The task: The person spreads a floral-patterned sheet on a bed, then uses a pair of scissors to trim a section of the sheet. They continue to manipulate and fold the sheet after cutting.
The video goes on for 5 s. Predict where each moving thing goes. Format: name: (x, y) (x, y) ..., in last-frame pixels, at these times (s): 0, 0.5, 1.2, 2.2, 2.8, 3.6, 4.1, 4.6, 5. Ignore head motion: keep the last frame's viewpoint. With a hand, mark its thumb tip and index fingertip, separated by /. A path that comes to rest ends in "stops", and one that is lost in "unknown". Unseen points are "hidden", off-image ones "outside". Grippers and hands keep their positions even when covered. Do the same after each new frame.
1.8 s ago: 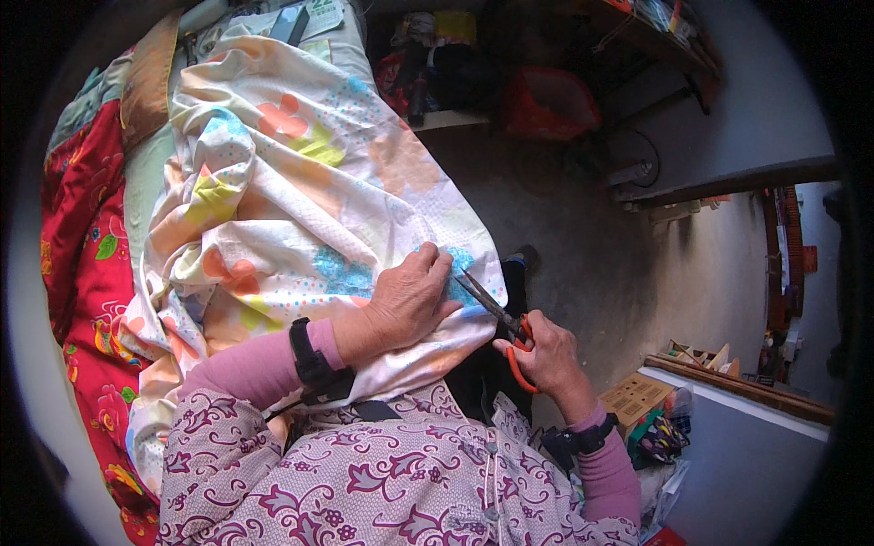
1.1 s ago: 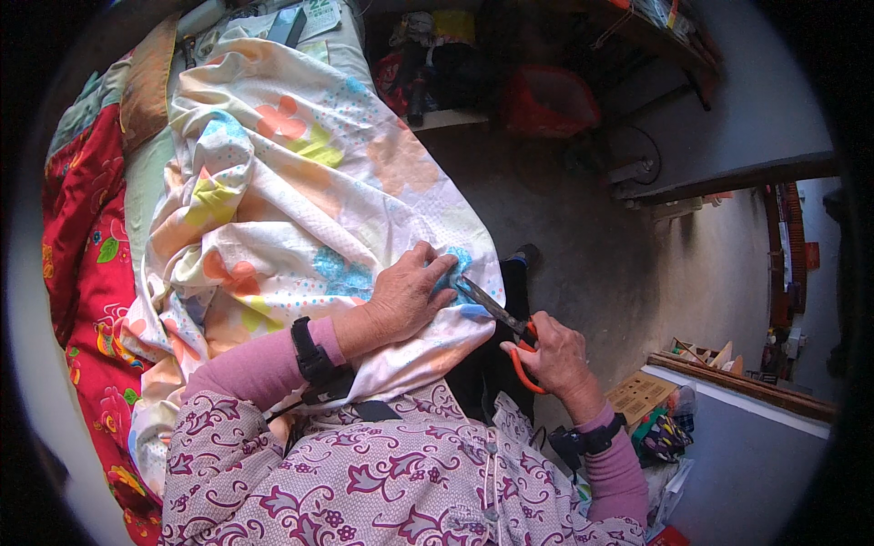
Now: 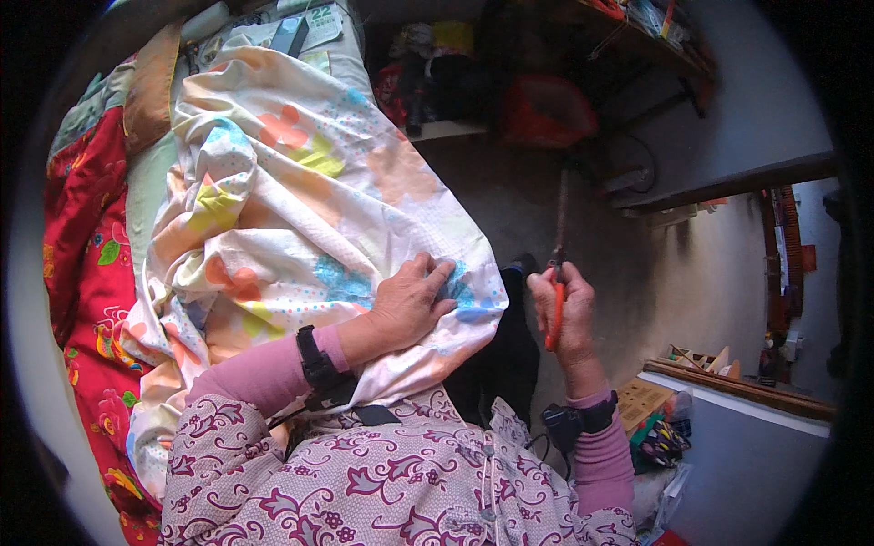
orange-handled scissors: (557, 265) (505, 272) (521, 273) (540, 268) (574, 276) (508, 249) (547, 245) (543, 231) (585, 115)
white floral-patterned sheet: (303, 235) (302, 234) (304, 234) (303, 234) (304, 233) (302, 233) (305, 232) (296, 226) (300, 217)
left hand: (452, 306)/(452, 266) (454, 306)/(438, 252) (451, 335)/(450, 257) (455, 342)/(448, 255) (455, 336)/(438, 252) (458, 339)/(435, 257) (458, 339)/(434, 256) (462, 325)/(440, 257) (407, 213)/(395, 174)
right hand: (531, 277)/(539, 286) (488, 288)/(504, 288) (512, 284)/(523, 278) (521, 270)/(529, 269) (559, 277)/(567, 272) (488, 264)/(500, 257) (523, 251)/(533, 252) (533, 243)/(551, 247) (588, 138)/(596, 128)

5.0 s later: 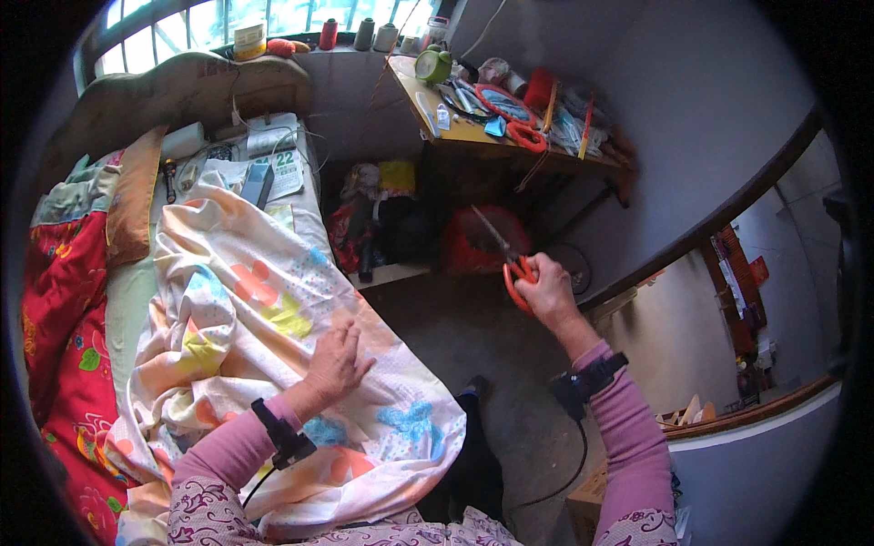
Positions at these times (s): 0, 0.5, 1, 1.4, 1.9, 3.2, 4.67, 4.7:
orange-handled scissors: (513, 262) (522, 149) (525, 129) (533, 134) (524, 127) stops
left hand: (369, 362)/(356, 328) (348, 345)/(342, 320) (347, 349)/(341, 325) (345, 353)/(339, 328) (345, 344)/(340, 320) (409, 441)/(402, 404) (409, 391)/(402, 390) (409, 390)/(402, 389)
right hand: (518, 278)/(525, 266) (529, 166)/(536, 153) (540, 131)/(541, 125) (543, 127)/(541, 124) (502, 186)/(498, 172) (431, 401)/(436, 403) (429, 398)/(422, 388) (427, 400)/(421, 390)

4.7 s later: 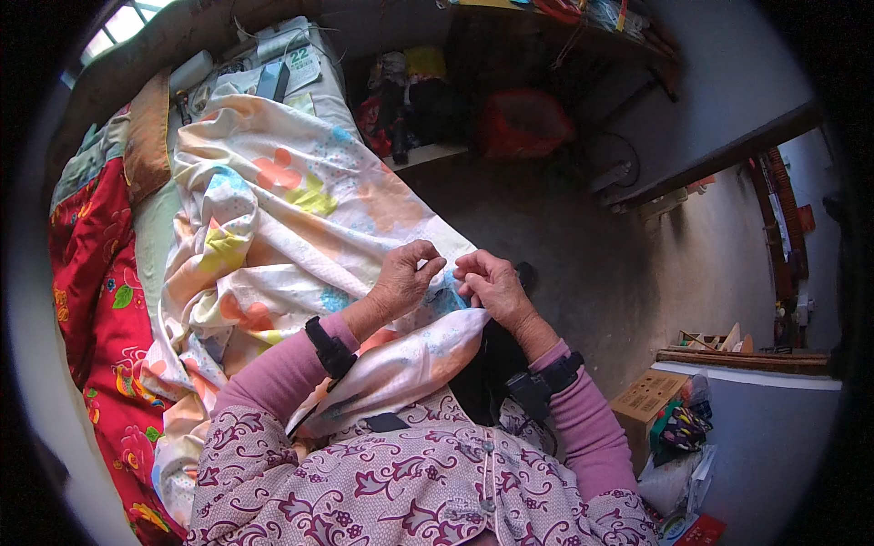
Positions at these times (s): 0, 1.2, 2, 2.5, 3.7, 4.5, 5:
left hand: (443, 264)/(436, 264) (435, 297)/(427, 297) (424, 318)/(430, 314) (428, 307)/(426, 302) (405, 328)/(413, 320) (390, 272)/(398, 256) (384, 250)/(392, 236)
right hand: (463, 274)/(456, 265) (467, 260)/(464, 266) (696, 362)/(701, 356) (490, 281)/(488, 280) (450, 308)/(446, 300) (594, 184)/(583, 191) (572, 162)/(571, 166)

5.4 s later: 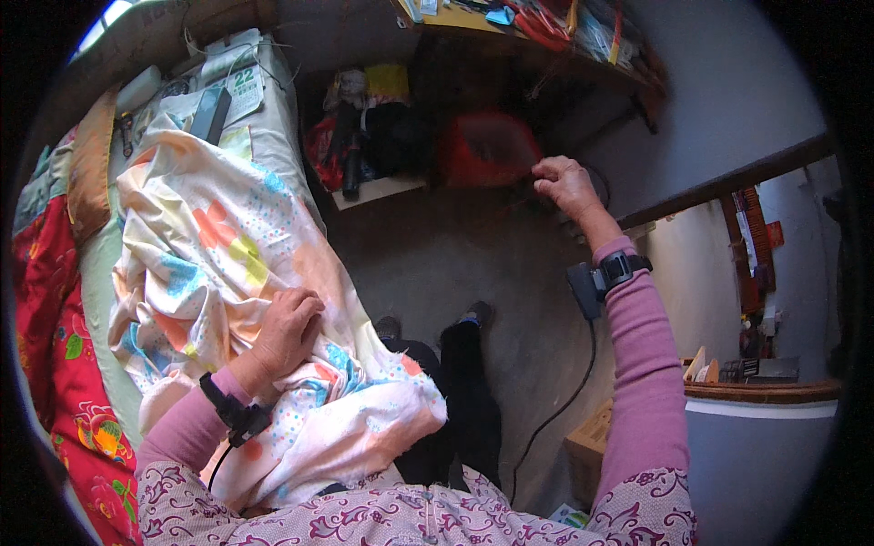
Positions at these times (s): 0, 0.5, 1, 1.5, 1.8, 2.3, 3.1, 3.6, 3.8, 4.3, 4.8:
white floral-patterned sheet: (246, 300) (246, 300) (246, 300) (246, 300) (246, 300) (246, 300) (246, 300) (246, 300) (246, 300) (240, 314) (239, 328)
left hand: (316, 321)/(320, 311) (322, 323)/(323, 313) (323, 324)/(323, 314) (367, 283)/(372, 276) (495, 180)/(490, 157) (518, 175)/(516, 162) (424, 193)/(434, 182) (447, 162)/(450, 169) (434, 165)/(436, 176) (278, 308)/(279, 311) (262, 441)/(253, 437)
right hand: (538, 174)/(536, 162) (548, 153)/(535, 141) (555, 156)/(548, 138) (559, 133)/(553, 130) (560, 135)/(547, 131) (541, 155)/(528, 149) (583, 171)/(570, 167) (553, 211)/(535, 208) (541, 239)/(526, 233) (389, 410)/(382, 372) (418, 437)/(419, 437)

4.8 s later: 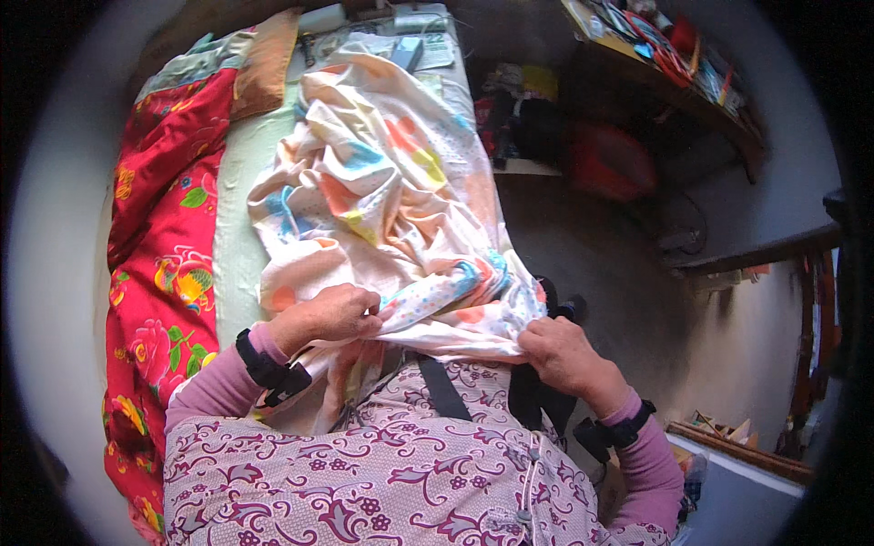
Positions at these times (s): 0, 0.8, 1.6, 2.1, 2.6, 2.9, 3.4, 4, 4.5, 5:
white floral-patterned sheet: (389, 225) (383, 230) (371, 229) (378, 223) (377, 225) (381, 221) (384, 223) (380, 224) (385, 219) (382, 216)
left hand: (377, 322)/(366, 319) (285, 242)/(294, 238) (161, 213)/(145, 210) (345, 287)/(347, 264) (283, 287)/(271, 279) (373, 273)/(367, 258) (369, 332)/(368, 325) (353, 343)/(348, 337) (476, 301)/(469, 286) (477, 263)/(475, 255)
right hand: (528, 352)/(530, 351) (525, 345)/(531, 337) (519, 353)/(523, 344) (520, 356)/(525, 344) (522, 357)/(526, 346) (512, 338)/(517, 325) (511, 352)/(513, 347) (486, 350)/(492, 334) (495, 352)/(495, 337) (503, 354)/(501, 337)

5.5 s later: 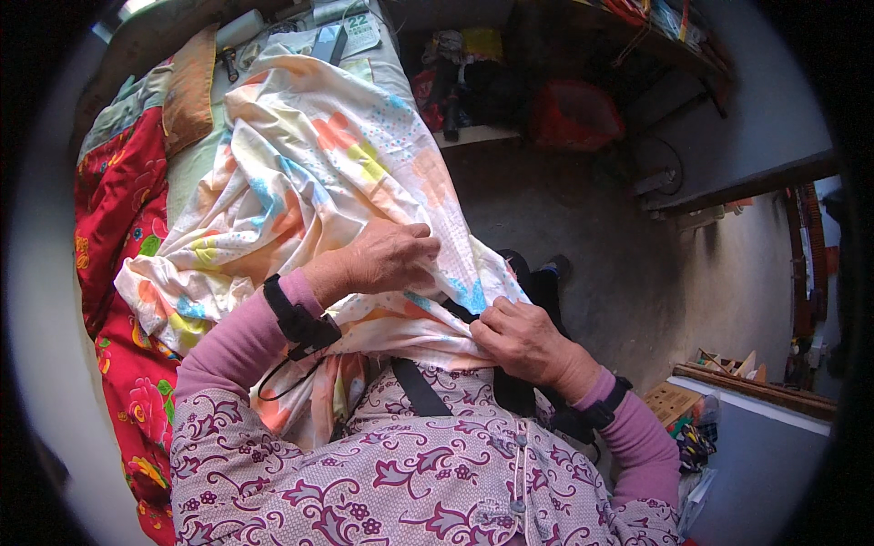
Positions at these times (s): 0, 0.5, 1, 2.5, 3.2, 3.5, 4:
left hand: (428, 261)/(425, 249) (393, 215)/(395, 209) (384, 226)/(385, 220) (463, 335)/(455, 301) (457, 383)/(450, 369) (485, 375)/(487, 347) (498, 365)/(491, 353)
right hand: (481, 343)/(481, 331) (491, 338)/(494, 329) (496, 337)/(496, 326) (496, 267)/(502, 261) (558, 271)/(558, 277) (536, 270)/(533, 274) (559, 255)/(558, 260)

